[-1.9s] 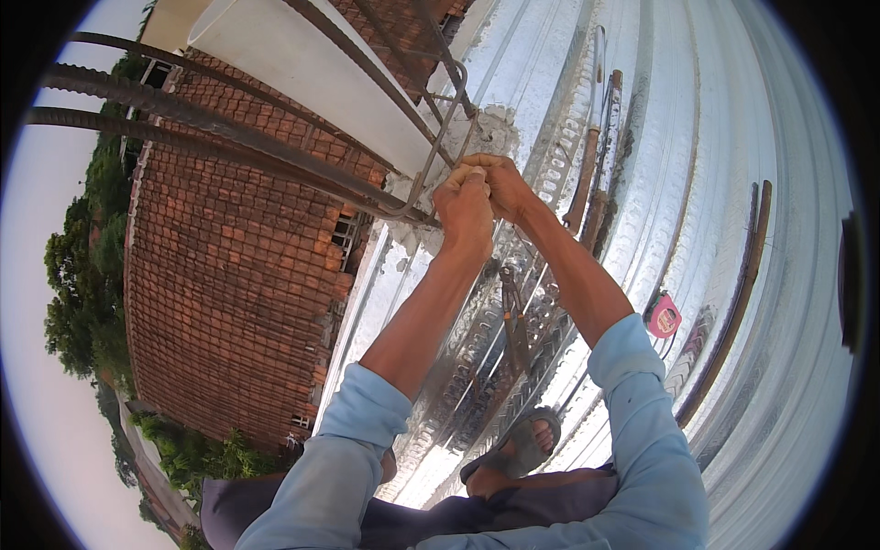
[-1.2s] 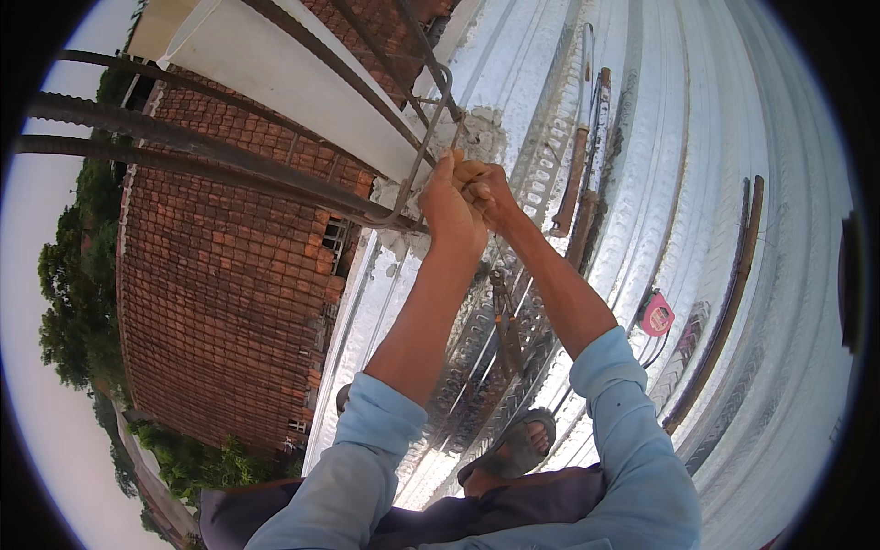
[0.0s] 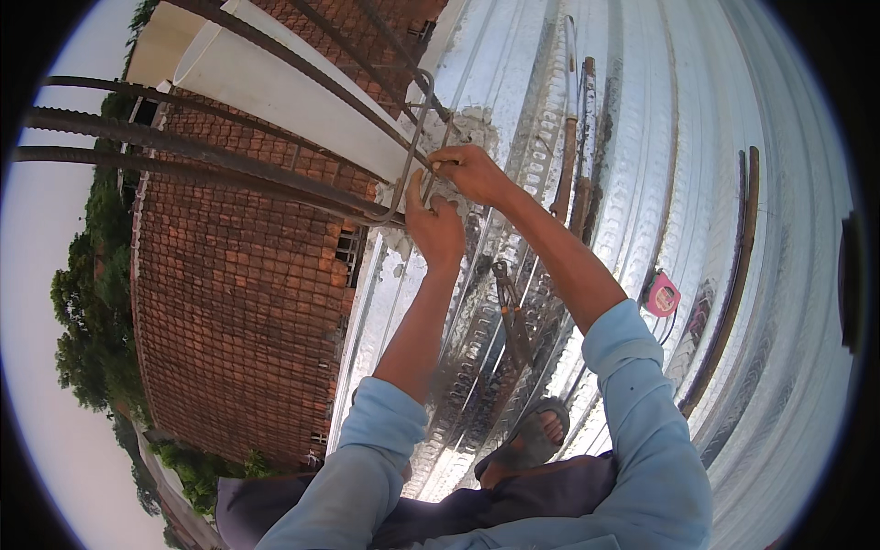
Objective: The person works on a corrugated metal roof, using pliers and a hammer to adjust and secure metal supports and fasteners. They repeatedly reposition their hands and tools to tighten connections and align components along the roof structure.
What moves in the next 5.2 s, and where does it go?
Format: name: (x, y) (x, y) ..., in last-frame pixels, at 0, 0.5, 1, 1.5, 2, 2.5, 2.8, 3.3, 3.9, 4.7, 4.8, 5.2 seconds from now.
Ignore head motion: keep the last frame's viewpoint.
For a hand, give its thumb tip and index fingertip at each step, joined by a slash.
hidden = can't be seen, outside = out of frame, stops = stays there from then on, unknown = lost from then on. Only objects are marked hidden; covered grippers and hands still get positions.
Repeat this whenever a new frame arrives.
long-handled metal pliers: (510, 308) (510, 308) (510, 308) (510, 308) (510, 308) (524, 302) (540, 243) (505, 196) (495, 180) (498, 229) (499, 225) (519, 201)
thin tie wire: (435, 166) (427, 174) (427, 177) (432, 178) (507, 186) (477, 182) (477, 182) (477, 182) (452, 177) (486, 174) (489, 174) (507, 173)
left hand: (439, 199)/(425, 168) (440, 199)/(428, 171) (454, 194)/(458, 182) (448, 187)/(464, 179) (448, 169)/(454, 176) (447, 165)/(455, 158) (441, 179)/(449, 172) (446, 181)/(449, 178) (450, 185)/(454, 179) (464, 169)/(474, 170) (464, 160)/(478, 166) (467, 147)/(485, 165)
right hand: (440, 168)/(431, 162) (435, 189)/(439, 173) (445, 172)/(448, 175) (452, 171)/(449, 175) (532, 212)/(535, 225) (517, 313)/(527, 288) (541, 261)/(537, 235) (525, 216)/(509, 180) (523, 201)/(503, 166) (478, 221)/(496, 238) (480, 224)/(497, 233) (530, 219)/(538, 208)

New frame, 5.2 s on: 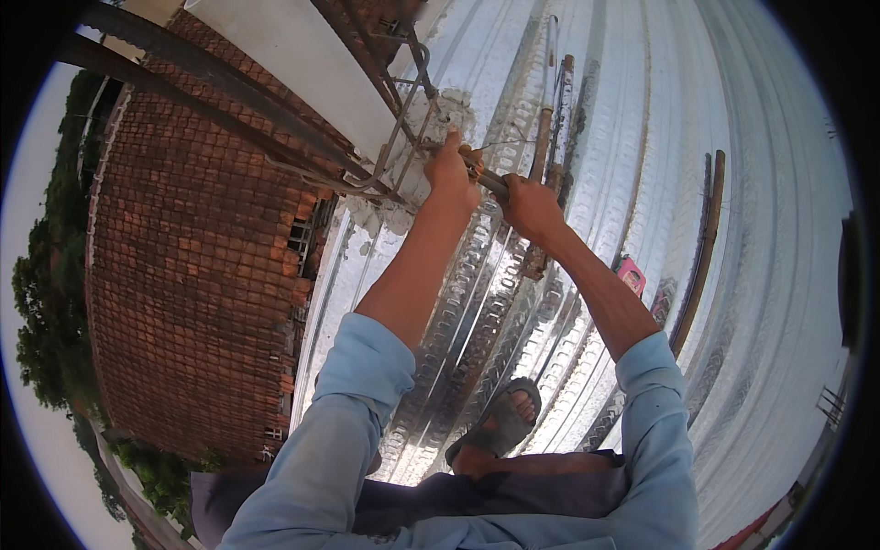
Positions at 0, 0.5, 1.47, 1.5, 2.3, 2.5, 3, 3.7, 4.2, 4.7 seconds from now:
long-handled metal pliers: (492, 181) (493, 173) (488, 188) (489, 187) (520, 183) (532, 201) (472, 228) (508, 213) stops
thin tie wire: (498, 143) (496, 156) hidden hidden (420, 164) (447, 107) (253, 336) (217, 302) (268, 257) (283, 256)
left hand: (445, 125)/(461, 144) (432, 126)/(451, 146) (438, 142)/(454, 153) (437, 144)/(453, 154) (446, 165)/(451, 168) (467, 113)/(471, 113) (418, 218)/(435, 204) (274, 237)/(292, 241) (308, 178)/(335, 182) (318, 152)/(345, 171)
right hand: (502, 199)/(510, 189) (512, 194)/(516, 178) (497, 213)/(502, 214) (495, 212)/(496, 221) (535, 219)/(546, 229) (539, 233)/(557, 238) (424, 247)/(412, 256) (308, 283)/(315, 274) (369, 246)/(373, 243) (368, 257)/(370, 260)

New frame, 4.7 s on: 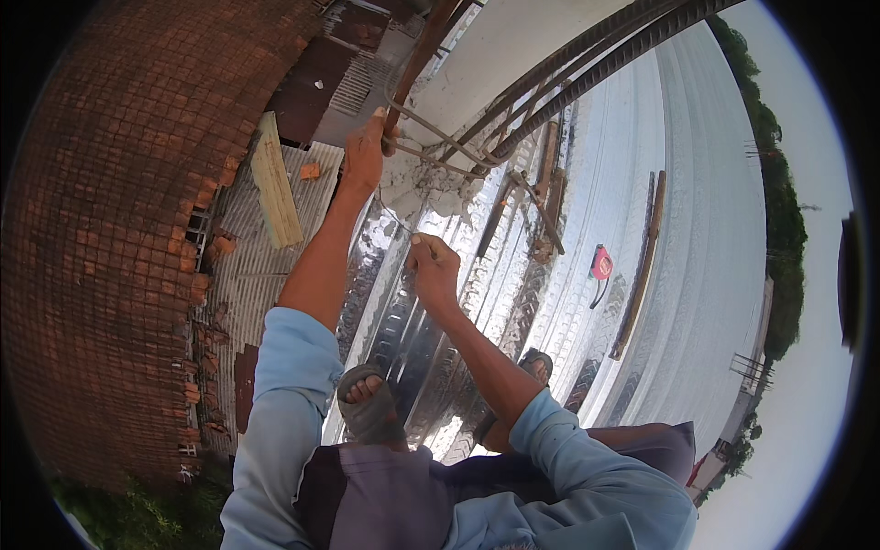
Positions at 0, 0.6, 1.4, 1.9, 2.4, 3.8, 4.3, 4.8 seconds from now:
long-handled metal pliers: (521, 206) (521, 206) (497, 214) (500, 218) (463, 244) (432, 202) (471, 243) (520, 240)
thin tie wire: (399, 223) (594, 212) hidden hidden hidden hidden hidden hidden
left hand: (377, 111)/(394, 140) (362, 112)/(383, 138) (361, 115)/(381, 124) (368, 114)/(386, 126) (378, 108)/(396, 130) (369, 112)/(386, 131) stops
right hand: (415, 236)/(407, 240) (574, 222)/(570, 223) (486, 230)/(506, 228) (493, 229)/(511, 227) (446, 261)/(449, 267) (424, 230)/(434, 232) (451, 252)/(458, 252) (508, 253)/(517, 263)

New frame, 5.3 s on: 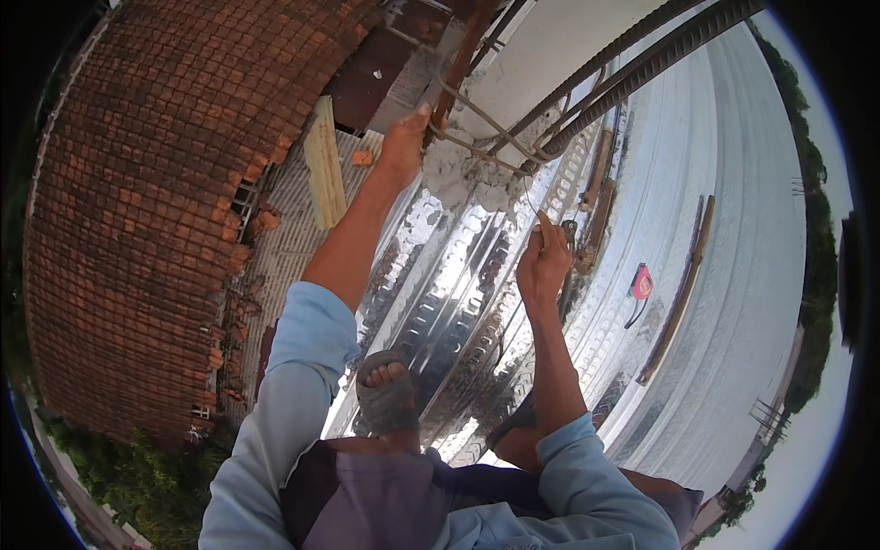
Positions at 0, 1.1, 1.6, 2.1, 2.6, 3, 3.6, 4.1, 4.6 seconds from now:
thin tie wire: (531, 205) (446, 143) (426, 127) (421, 128) (418, 139) (432, 131) (446, 114) (438, 118) (427, 124)
left hand: (426, 104)/(447, 120) (416, 92)/(438, 98) (386, 106)/(401, 114) (384, 128)/(394, 134) (391, 152)/(397, 154) (424, 163)/(429, 148) (443, 120)/(437, 112) (458, 94)/(466, 104) (439, 95)/(433, 96)
right hand: (532, 233)/(539, 217) (445, 150)/(445, 144) (440, 157)/(437, 148) (450, 154)/(444, 149) (440, 146)/(433, 143) (427, 143)/(419, 140) (440, 126)/(427, 138) (438, 120)/(426, 140) (428, 137)/(420, 143)

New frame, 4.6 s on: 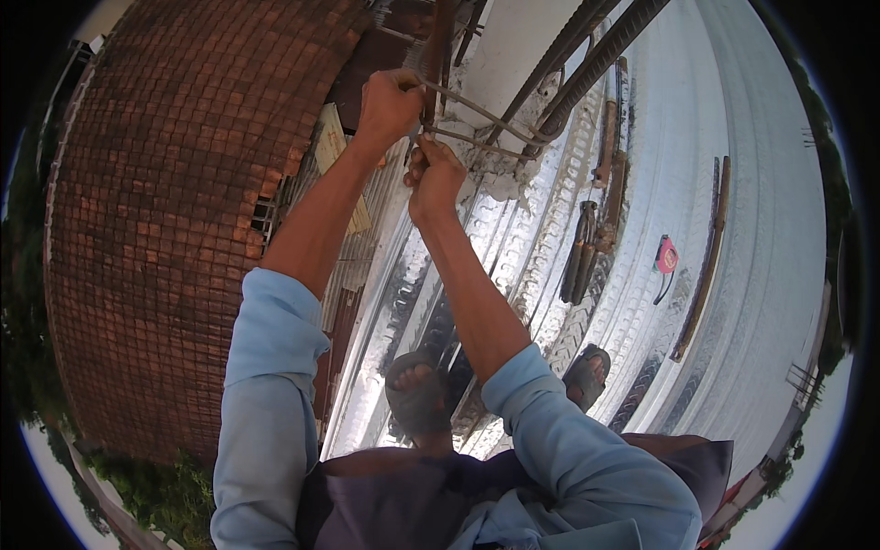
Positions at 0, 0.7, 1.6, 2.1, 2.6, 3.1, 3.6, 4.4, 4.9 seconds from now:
thin tie wire: (419, 121) (415, 131) (408, 132) (403, 135) (405, 136) (403, 139) (388, 142) (409, 126) (410, 126)
left hand: (426, 91)/(421, 92) (406, 114)/(398, 115) (405, 127)/(405, 123) (398, 129)/(400, 129) (402, 127)/(403, 128) (408, 133)/(404, 131) (402, 128)/(397, 131) (402, 135)/(392, 129) (404, 120)/(403, 131)
right hand: (423, 135)/(416, 142) (419, 144)/(409, 139) (409, 134)/(393, 139) (400, 146)/(393, 145) (404, 150)/(407, 149) (387, 146)/(388, 148) (406, 141)/(391, 149) (484, 226)/(490, 219) (563, 271)/(585, 260)

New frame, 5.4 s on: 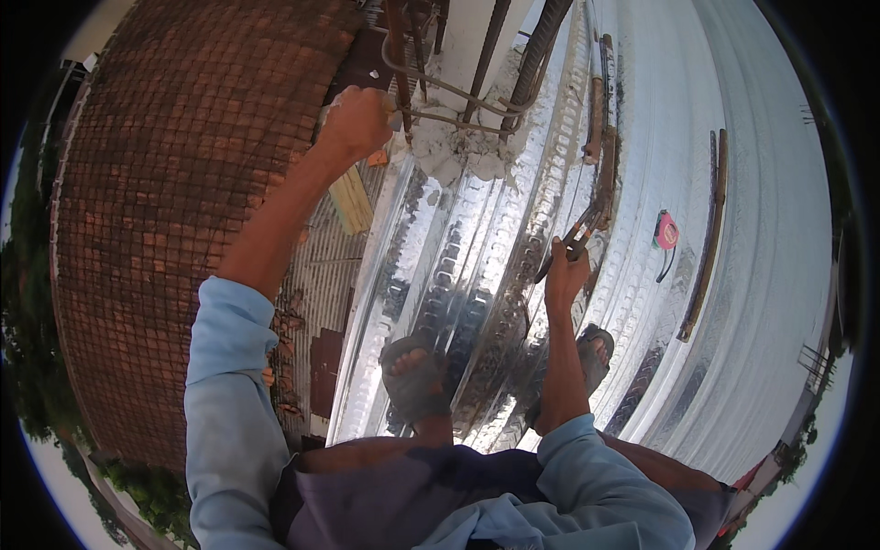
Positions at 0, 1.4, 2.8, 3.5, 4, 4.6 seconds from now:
long-handled metal pliers: (573, 236) (359, 163) (368, 188) (358, 202) (349, 211) (351, 216)
left hand: (383, 114)/(381, 106) (371, 119)/(374, 112) (411, 138)/(402, 156) (403, 149)/(384, 159) (398, 149)/(377, 163) (396, 153)/(392, 160)
right hand: (559, 244)/(563, 244) (337, 181)/(341, 176) (333, 215)/(341, 219) (324, 199)/(330, 206) (325, 207)/(334, 201) (336, 212)/(332, 206)

